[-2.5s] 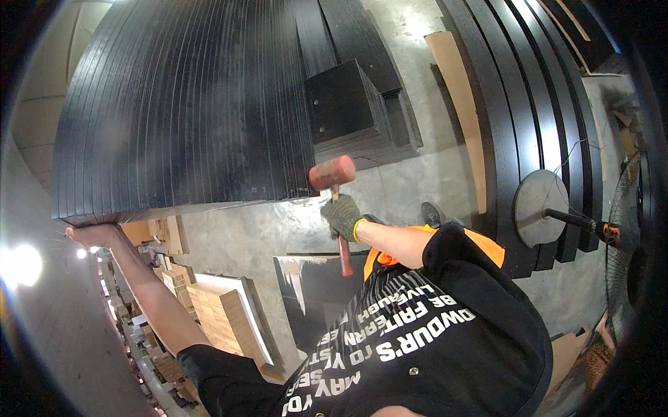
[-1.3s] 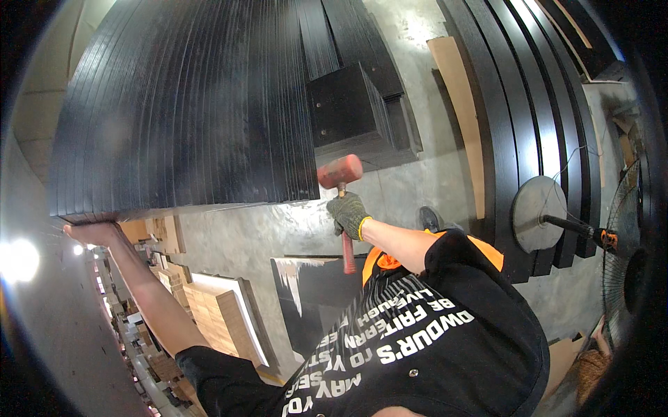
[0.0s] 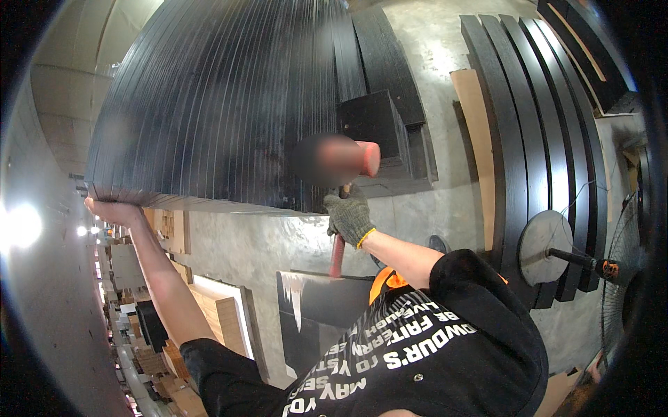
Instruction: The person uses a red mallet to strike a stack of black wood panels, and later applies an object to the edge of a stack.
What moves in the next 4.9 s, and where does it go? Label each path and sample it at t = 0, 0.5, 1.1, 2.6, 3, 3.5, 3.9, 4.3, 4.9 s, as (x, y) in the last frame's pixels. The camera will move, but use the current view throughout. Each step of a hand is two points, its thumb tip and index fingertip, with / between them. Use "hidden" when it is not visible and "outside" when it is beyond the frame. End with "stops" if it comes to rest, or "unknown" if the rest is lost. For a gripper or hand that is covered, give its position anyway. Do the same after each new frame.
red rubber mallet: (350, 163) (338, 158) (332, 156) (302, 153) (303, 147) (299, 125) (277, 131) (267, 117) (236, 113)
left hand: (88, 199)/(97, 182) (88, 200)/(98, 183) (91, 200)/(99, 175) (92, 194)/(102, 173) stops
right hand: (322, 206)/(329, 203) (317, 203)/(323, 200) (309, 200)/(314, 197) (300, 211)/(300, 203) (302, 207)/(300, 198) (286, 190)/(285, 181) (287, 188)/(284, 176) (267, 187)/(267, 178) (251, 178)/(250, 171)

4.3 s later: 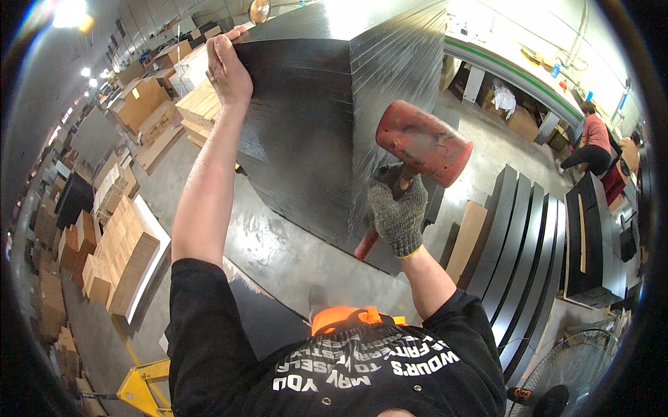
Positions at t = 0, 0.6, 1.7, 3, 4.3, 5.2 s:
red rubber mallet: (422, 147) (413, 127) (419, 92) (376, 231) (379, 250) (376, 244)
left hand: (219, 38)/(237, 35) (222, 39)/(238, 37) (220, 38)/(237, 37) (208, 35)/(215, 32) (211, 36)/(222, 37) (202, 33)/(209, 29)
right hand: (375, 185)/(381, 180) (378, 171)/(381, 166) (372, 141)/(380, 136) (356, 251)/(358, 255) (349, 258)/(348, 263) (346, 256)/(346, 262)

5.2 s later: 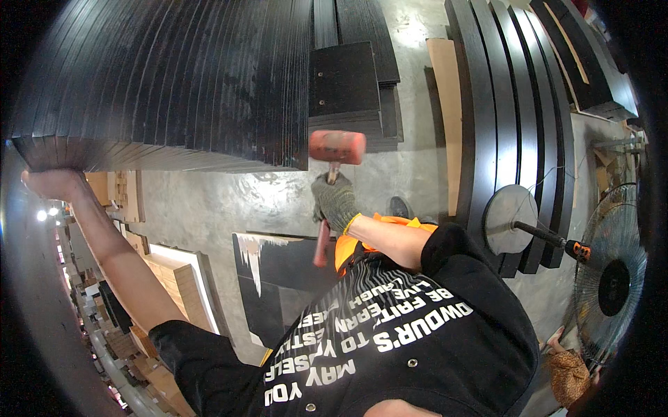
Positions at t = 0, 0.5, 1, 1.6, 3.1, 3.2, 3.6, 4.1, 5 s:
red rubber mallet: (336, 150) (319, 155) (322, 155) (327, 159) (307, 191) (308, 206) (302, 194) (460, 169) (476, 215)
right hand: (312, 184)/(315, 190) (308, 189)/(311, 194) (309, 188)/(314, 194) (316, 183)/(320, 192) (324, 204)/(331, 194) (329, 210)/(336, 203) (322, 200)/(331, 195) (453, 180)/(452, 176) (461, 219)/(464, 222)

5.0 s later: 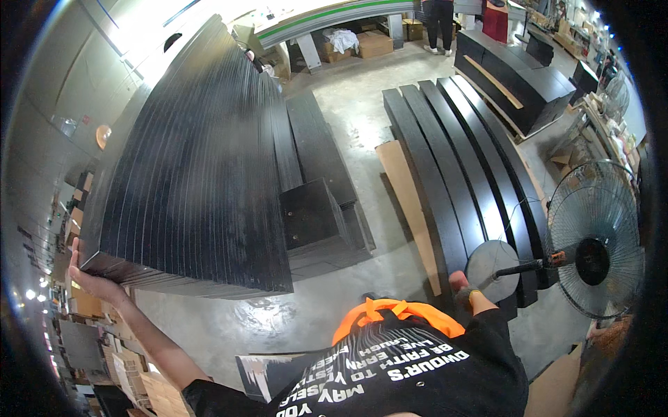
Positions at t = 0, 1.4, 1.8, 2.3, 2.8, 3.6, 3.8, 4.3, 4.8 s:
red rubber mallet: (458, 281) (447, 158) (404, 96) (331, 51) (305, 43) (269, 51) (257, 58) (256, 69) (240, 94)
left hand: (69, 268)/(74, 245) (243, 107)/(235, 105) (240, 79)/(230, 78) (230, 65)/(221, 63) (226, 67)/(218, 63) (257, 82)/(252, 87) (285, 85)/(286, 90) (317, 79)/(322, 84) (311, 75)/(314, 78)
right hand: (446, 291)/(449, 292) (441, 169)/(445, 169) (403, 109)/(406, 109) (335, 60)/(336, 61) (316, 48)/(317, 48) (281, 52)/(281, 54) (270, 55)/(270, 57) (269, 60)/(269, 64) (251, 82)/(246, 89)

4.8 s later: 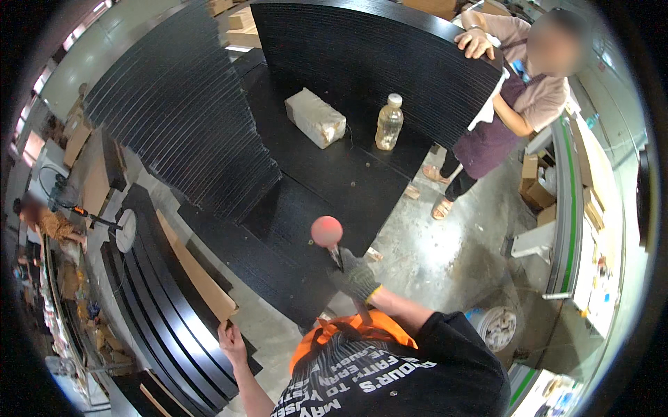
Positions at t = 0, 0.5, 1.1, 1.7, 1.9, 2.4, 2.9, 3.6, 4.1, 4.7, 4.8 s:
red rubber mallet: (328, 234) (309, 196) (308, 201) (308, 201) (308, 201) (308, 201) (308, 201) (308, 201) (314, 191) (251, 14) (249, 13)
plastic bottle with white cap: (389, 124) (389, 124) (389, 115) (417, 88) (424, 84) outside stops
off-white wrapped block: (315, 118) (315, 118) (315, 118) (315, 118) (315, 118) (315, 118) (308, 109) (317, 101) stops
left hand: (236, 328)/(226, 321) (279, 346)/(267, 343) (303, 370)/(296, 368) (328, 367)/(320, 365) (329, 363)/(319, 360) (339, 365)/(330, 365) (370, 372)/(365, 375) (276, 352)/(266, 356) (141, 142)/(100, 174) (128, 98)/(83, 127) (125, 101)/(77, 136)
right hand: (333, 269)/(340, 255) (326, 219)/(331, 207) (371, 138)/(391, 111) (391, 133)/(408, 116) (397, 135)/(414, 118) (334, 168)/(359, 130) (319, 127)/(330, 96) (332, 241)/(328, 211) (342, 208)/(340, 206) (274, 41)/(263, 37) (271, 36)/(259, 33)

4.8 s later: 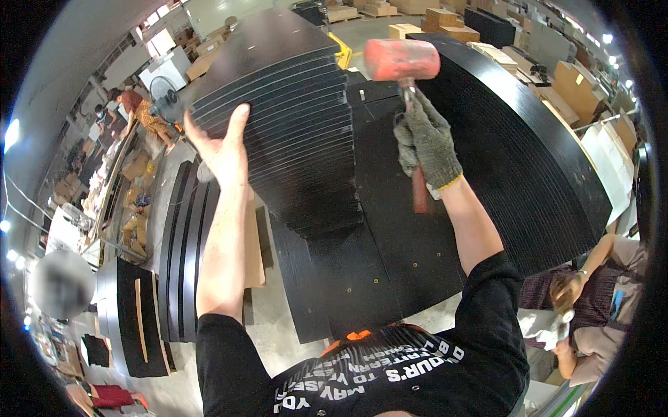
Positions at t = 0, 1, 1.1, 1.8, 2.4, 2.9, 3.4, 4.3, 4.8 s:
red rubber mallet: (402, 64) (377, 75) (386, 67) (375, 43) (370, 72) (371, 74) (369, 71) (368, 59) (374, 57)
left hand: (246, 107)/(192, 106) (244, 104)/(207, 99) (245, 103)/(207, 99) (247, 104)/(203, 100) (243, 106)/(210, 95) (240, 106)/(209, 95) (241, 105)/(209, 95) (241, 111)/(206, 101) (241, 109)/(206, 100)
right hand: (411, 109)/(404, 94) (393, 114)/(385, 102) (398, 106)/(388, 97) (389, 85)/(379, 79) (391, 114)/(384, 100) (387, 120)/(381, 102) (385, 117)/(381, 97) (382, 103)/(376, 89) (386, 105)/(379, 90)

